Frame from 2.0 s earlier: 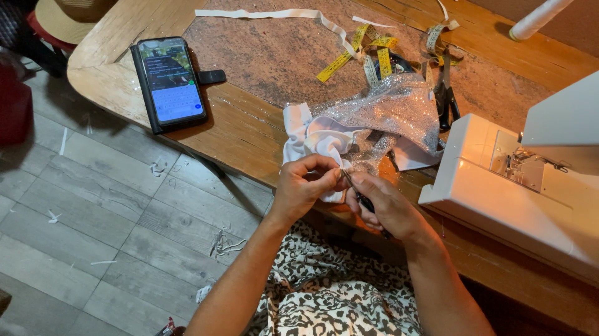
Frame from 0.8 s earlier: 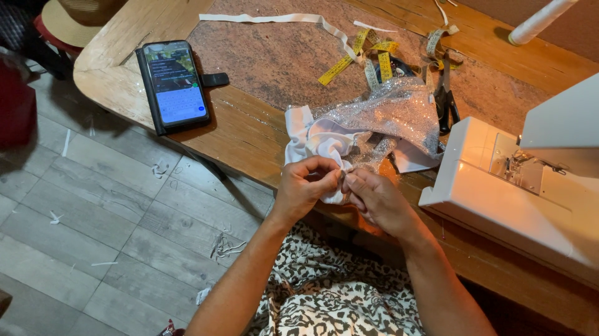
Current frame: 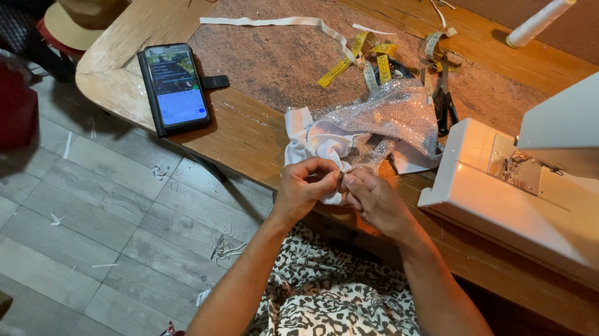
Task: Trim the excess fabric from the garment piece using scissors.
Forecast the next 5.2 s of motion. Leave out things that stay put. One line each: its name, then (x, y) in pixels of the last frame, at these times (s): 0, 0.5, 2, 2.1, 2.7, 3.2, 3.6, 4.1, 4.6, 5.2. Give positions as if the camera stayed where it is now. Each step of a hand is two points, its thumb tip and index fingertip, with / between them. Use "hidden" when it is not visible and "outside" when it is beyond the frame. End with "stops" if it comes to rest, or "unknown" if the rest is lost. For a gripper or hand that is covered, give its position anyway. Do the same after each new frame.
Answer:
blue-handled thread snips: (364, 207) (374, 172) (362, 201) (362, 201) (362, 200) (385, 171) (371, 168) (375, 166) (367, 203) (364, 200)
right hand: (350, 174)/(343, 192) (348, 171)/(358, 158) (350, 168)/(342, 203) (350, 168)/(342, 202) (350, 170)/(343, 202) (360, 160)/(367, 153) (345, 166)/(356, 155) (354, 159)/(363, 151) (357, 171)/(342, 198) (354, 169)/(345, 202)

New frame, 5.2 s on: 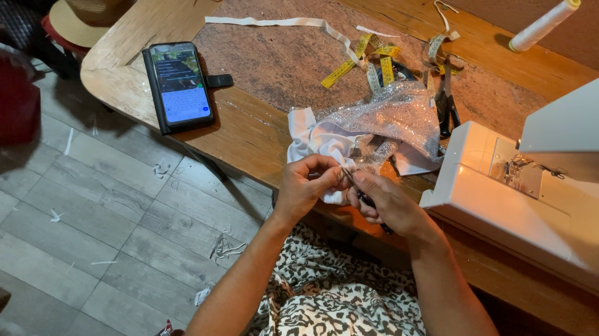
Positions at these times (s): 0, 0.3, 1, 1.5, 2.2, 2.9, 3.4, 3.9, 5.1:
white and silver sequined garment: (372, 132) (371, 131) (372, 132) (372, 131) (373, 131) (370, 129) (371, 130) (370, 130) (398, 113)
blue-handled thread snips: (366, 199) (365, 197) (365, 197) (363, 204) (379, 194) (383, 159) (386, 194) (364, 198) (351, 136)
right hand: (356, 168)/(347, 201) (355, 166)/(348, 200) (354, 168)/(347, 199) (351, 171)/(345, 189) (368, 166)/(355, 183) (359, 148)/(374, 143) (379, 164)/(361, 164) (350, 164)/(343, 196) (331, 148)/(340, 130)

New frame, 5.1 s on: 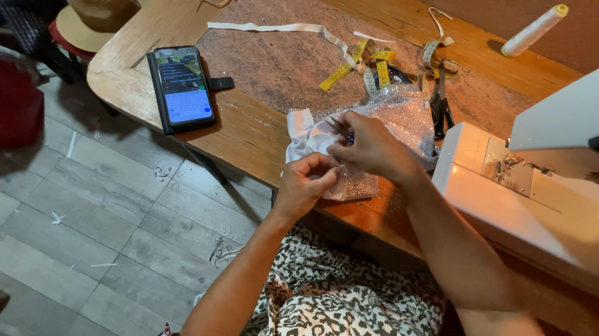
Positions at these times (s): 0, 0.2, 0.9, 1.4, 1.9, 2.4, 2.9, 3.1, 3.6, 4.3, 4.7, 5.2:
white and silver sequined garment: (393, 114) (345, 136) (395, 49) (364, 143) (354, 162) (360, 161) (358, 159) (368, 160) stops
blue-handled thread snips: (348, 136) (374, 89) outside (406, 251) (397, 223) (402, 250) (412, 243) (416, 245) (425, 249) (398, 263) (411, 264) (393, 291)
left hand: (340, 171)/(340, 166) (331, 163)/(314, 143) (293, 2)/(307, 15) (386, 85)/(378, 93) (336, 144)/(350, 125) (354, 103)/(357, 110) (332, 104)/(368, 84) (355, 205)/(357, 204) (362, 257)/(359, 252) (378, 247)/(377, 245) (372, 241)/(373, 240) (371, 245)/(370, 242)
right hand: (329, 148)/(338, 131) (353, 101)/(352, 93) outside (381, 240)/(377, 225) (367, 232)/(383, 222) (379, 240)/(380, 232) (389, 237)/(390, 224) (391, 230)/(396, 222) (396, 239)/(405, 218) (373, 253)/(382, 247) (386, 249)/(390, 247) (396, 261)/(367, 272)

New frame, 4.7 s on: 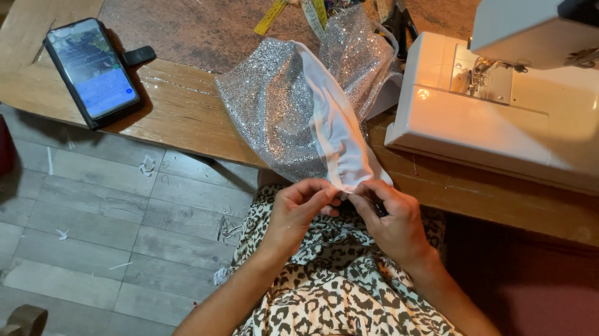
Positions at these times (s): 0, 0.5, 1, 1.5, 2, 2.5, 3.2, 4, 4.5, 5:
blue-handled thread snips: (377, 205) (363, 235) (360, 233) (362, 234) (360, 231) (372, 209) (388, 207) (354, 238) stops
left hand: (333, 190)/(336, 189) (332, 195)/(333, 191) (333, 195)/(335, 194) (333, 195)/(333, 193) (334, 197)/(334, 193) (341, 200)/(339, 189) (331, 185)/(330, 187) (325, 186)/(331, 186) stops
right hand: (350, 195)/(354, 192) (362, 205)/(335, 222) (356, 201)/(338, 222) (356, 201)/(336, 220) (354, 199)/(340, 221) (350, 208)/(356, 193) (355, 207)/(365, 190) (350, 202)/(329, 218) (349, 200)/(332, 216) (350, 198)/(335, 213)

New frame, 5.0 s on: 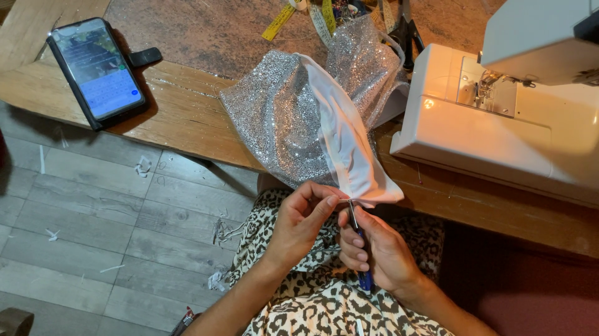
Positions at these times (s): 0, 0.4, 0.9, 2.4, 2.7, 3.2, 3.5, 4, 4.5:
blue-handled thread snips: (360, 245) (366, 241) (376, 217) (361, 240) (361, 238) (361, 236) (363, 234) (374, 210) (383, 210)
left hand: (334, 198)/(338, 198) (335, 198)/(339, 198) (342, 202)/(344, 188) (334, 190)/(336, 186) (333, 188)/(337, 186) (335, 190)/(337, 188) (335, 189)/(337, 187) (344, 194)/(342, 190) (334, 194)/(327, 159)
right hand: (357, 208)/(341, 223) (363, 206)/(348, 226) (348, 210)/(356, 204) (356, 203)/(336, 220) (356, 202)/(339, 218) (356, 199)/(341, 216) (354, 199)/(344, 216) (347, 202)/(357, 197) (353, 205)/(363, 204)

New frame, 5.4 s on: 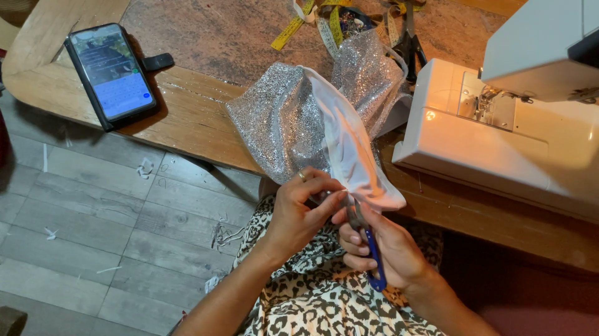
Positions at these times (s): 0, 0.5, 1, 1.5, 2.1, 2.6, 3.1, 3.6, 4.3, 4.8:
blue-handled thread snips: (370, 243) (369, 241) (369, 238) (367, 240) (367, 237) (367, 237) (370, 238) (386, 236) (377, 215) (394, 216)
right hand: (362, 205)/(336, 222) (363, 202)/(342, 220) (363, 199)/(344, 217) (361, 201)/(342, 219) (359, 200)/(344, 217) (356, 203)/(347, 221) (359, 199)/(349, 219) (385, 196)/(364, 219) (353, 204)/(365, 201) (363, 221)/(373, 206)

